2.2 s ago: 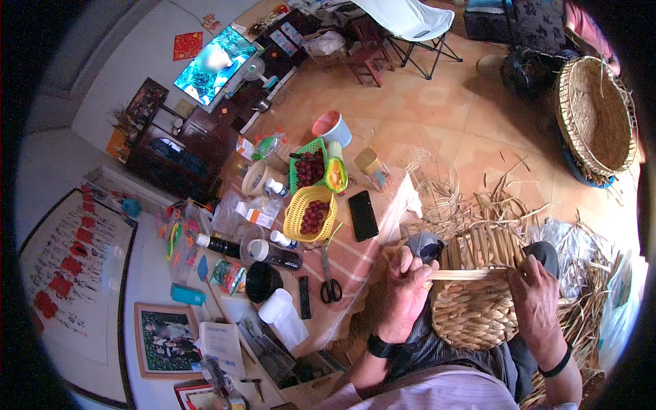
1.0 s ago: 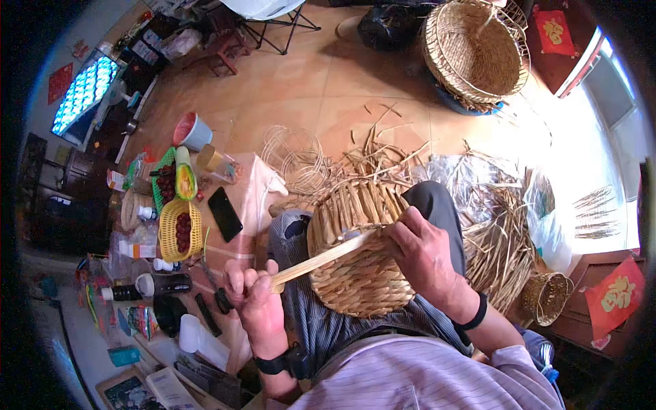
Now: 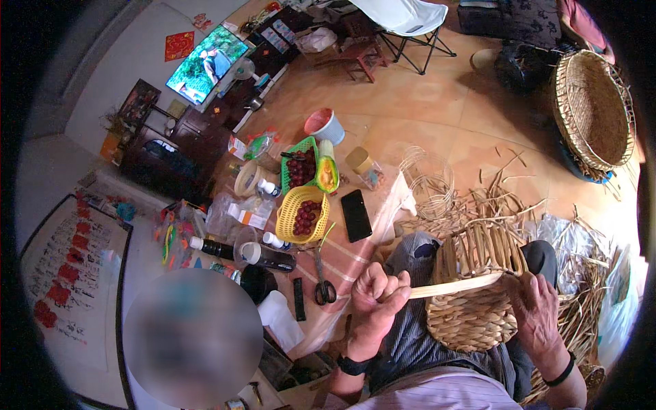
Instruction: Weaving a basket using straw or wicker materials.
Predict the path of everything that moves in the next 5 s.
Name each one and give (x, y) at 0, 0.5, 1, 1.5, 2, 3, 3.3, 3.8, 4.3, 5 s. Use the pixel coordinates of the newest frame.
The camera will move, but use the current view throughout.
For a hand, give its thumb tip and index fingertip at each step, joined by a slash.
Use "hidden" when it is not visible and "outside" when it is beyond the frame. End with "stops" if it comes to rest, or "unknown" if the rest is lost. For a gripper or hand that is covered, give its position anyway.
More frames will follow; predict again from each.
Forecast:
small woven straw basket: (476, 291) (476, 290) (479, 287) (486, 287) (488, 287) (486, 288) (484, 287) (490, 289) stops
flat straw weaving strands: (455, 287) (450, 285) (439, 284) (456, 279) (485, 277) (477, 279) stops
left hand: (408, 291)/(374, 294) (394, 287)/(361, 288) (380, 277)/(361, 278) (409, 269)/(406, 259) (473, 281)/(461, 274) (466, 273)/(442, 281) (460, 278)/(436, 277) stops
right hand: (512, 309)/(511, 288) (517, 296)/(515, 284) (513, 295)/(517, 287) (515, 289)/(518, 286) (508, 309)/(518, 298) (508, 290)/(514, 283) (510, 292)/(511, 282) (505, 283)/(513, 269) (509, 282)/(510, 272) (514, 302)/(517, 281)

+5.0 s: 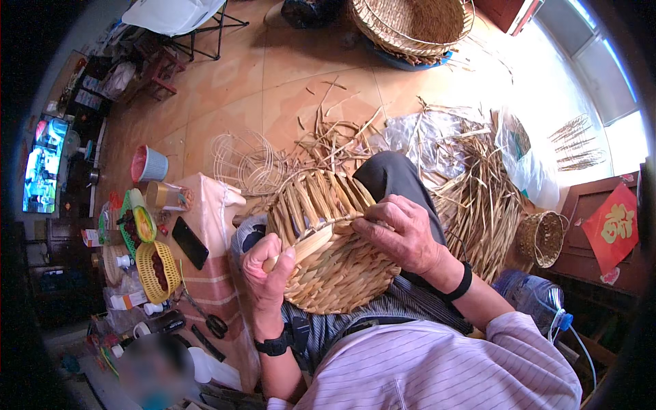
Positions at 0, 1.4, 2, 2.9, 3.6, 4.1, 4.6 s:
flat straw weaving strands: (313, 243) (350, 217) (352, 222) (353, 222) (382, 224) (386, 224) (374, 218)
left hand: (292, 250)/(268, 268) (339, 222)/(345, 199) (337, 233)/(346, 203) (343, 232)/(342, 204) (371, 229)/(352, 203) (374, 232)/(359, 202) (367, 224)/(356, 199)
right hand: (374, 240)/(358, 220) (371, 246)/(356, 221) (375, 257)/(354, 226) (367, 255)/(358, 234) (393, 262)/(387, 249) (394, 242)/(399, 239) (379, 220)/(381, 219)

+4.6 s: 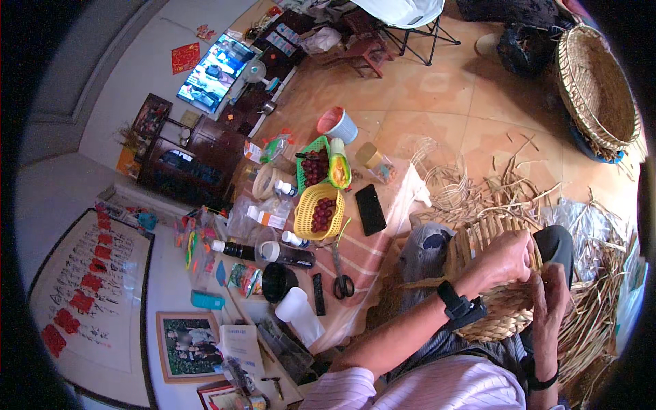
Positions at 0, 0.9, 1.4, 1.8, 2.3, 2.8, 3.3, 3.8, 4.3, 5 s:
right hand: (538, 276)/(539, 276) (531, 290)/(536, 286) (535, 293)/(538, 287) (536, 289)/(541, 282) (528, 306)/(527, 287) (523, 307)/(523, 285) (529, 293)/(530, 281) (533, 285)/(537, 271) (533, 283)/(535, 274) (532, 279)/(540, 271)

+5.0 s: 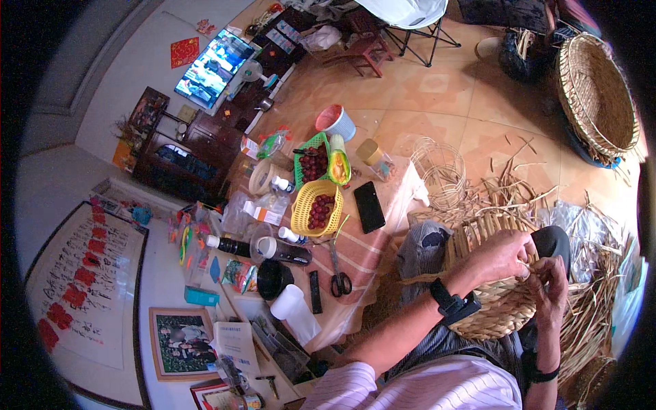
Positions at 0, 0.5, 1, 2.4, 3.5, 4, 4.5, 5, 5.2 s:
flat straw weaving strands: (531, 263) (532, 264) (531, 261) (528, 260) (533, 265) (533, 259) (522, 265) (509, 273) (512, 273)
left hand: (525, 273)/(528, 253) (523, 272)/(528, 253) (522, 267)/(529, 253) (517, 262)/(526, 254) (525, 279)/(528, 249) (519, 278)/(524, 249) (520, 282)/(530, 251) (511, 285)/(516, 261) (512, 281)/(517, 262)
right hand: (531, 278)/(539, 270) (527, 273)/(537, 268) (532, 276)/(540, 268) (525, 270)/(536, 261) (533, 276)/(536, 262) (531, 272)/(533, 262) (529, 267)/(524, 257) (527, 270)/(526, 268) (527, 272)/(526, 268)

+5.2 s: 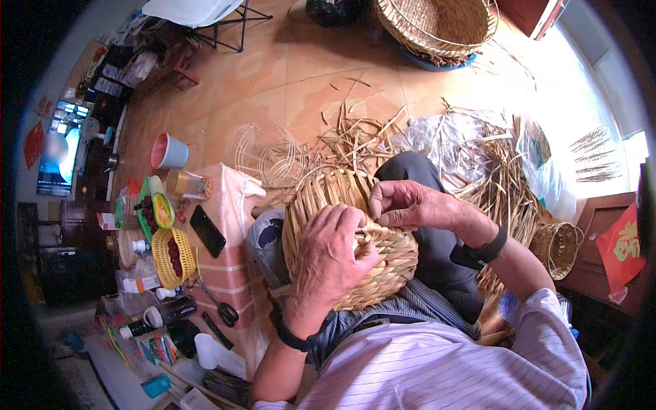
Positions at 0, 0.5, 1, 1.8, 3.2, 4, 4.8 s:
flat straw weaving strands: (361, 235) (377, 229) (378, 222) (344, 242) (315, 245) (331, 236) (333, 234)
left hand: (366, 242)/(359, 222) (374, 235)/(363, 222) (375, 226)/(368, 216) (336, 261)/(323, 244) (270, 259)/(270, 260) (291, 254)/(290, 256) (296, 254)/(294, 257)
right hand: (380, 225)/(377, 220) (387, 226)/(382, 220) (386, 231)/(388, 213) (369, 233)/(381, 217) (376, 224)/(377, 209) (394, 215)/(395, 196) (390, 206)/(389, 188)

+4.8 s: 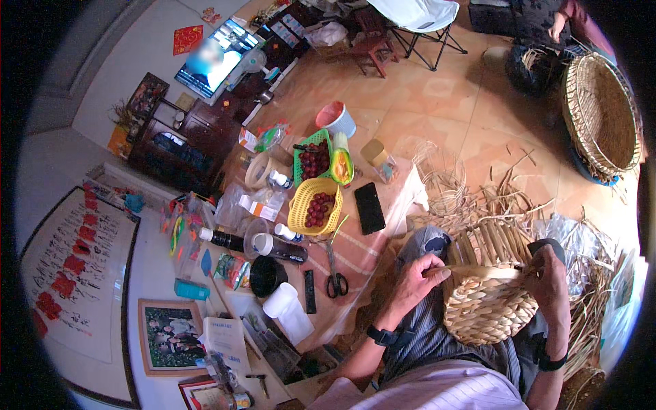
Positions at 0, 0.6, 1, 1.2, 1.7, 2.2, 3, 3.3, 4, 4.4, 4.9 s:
small woven straw basket: (491, 285) (490, 285) (490, 284) (490, 284) (491, 283) (490, 283) (494, 284) (493, 284) (490, 285) (493, 284) (504, 277)
flat straw weaving strands: (484, 272) (484, 271) (485, 271) (485, 271) (487, 270) (484, 269) (470, 270) (472, 270) (463, 271) (454, 270) (505, 291)
left hand: (449, 271)/(442, 273) (449, 273)/(442, 274) (449, 273)/(442, 274) (450, 274)/(443, 275) (453, 272)/(447, 273) (447, 270)/(442, 269) (416, 267)/(408, 263) (416, 268)/(408, 264) (425, 275)/(419, 270) (407, 276)/(401, 268) (478, 375)/(486, 369)
right hand: (530, 273)/(537, 260) (526, 281)/(536, 267) (531, 278)/(536, 267) (527, 281)/(533, 262) (525, 280)/(528, 258) (524, 278)/(535, 265) (527, 275)/(529, 263) (519, 284)/(525, 262) (530, 280)/(533, 267) (537, 272)/(544, 258) (468, 318)/(454, 319)

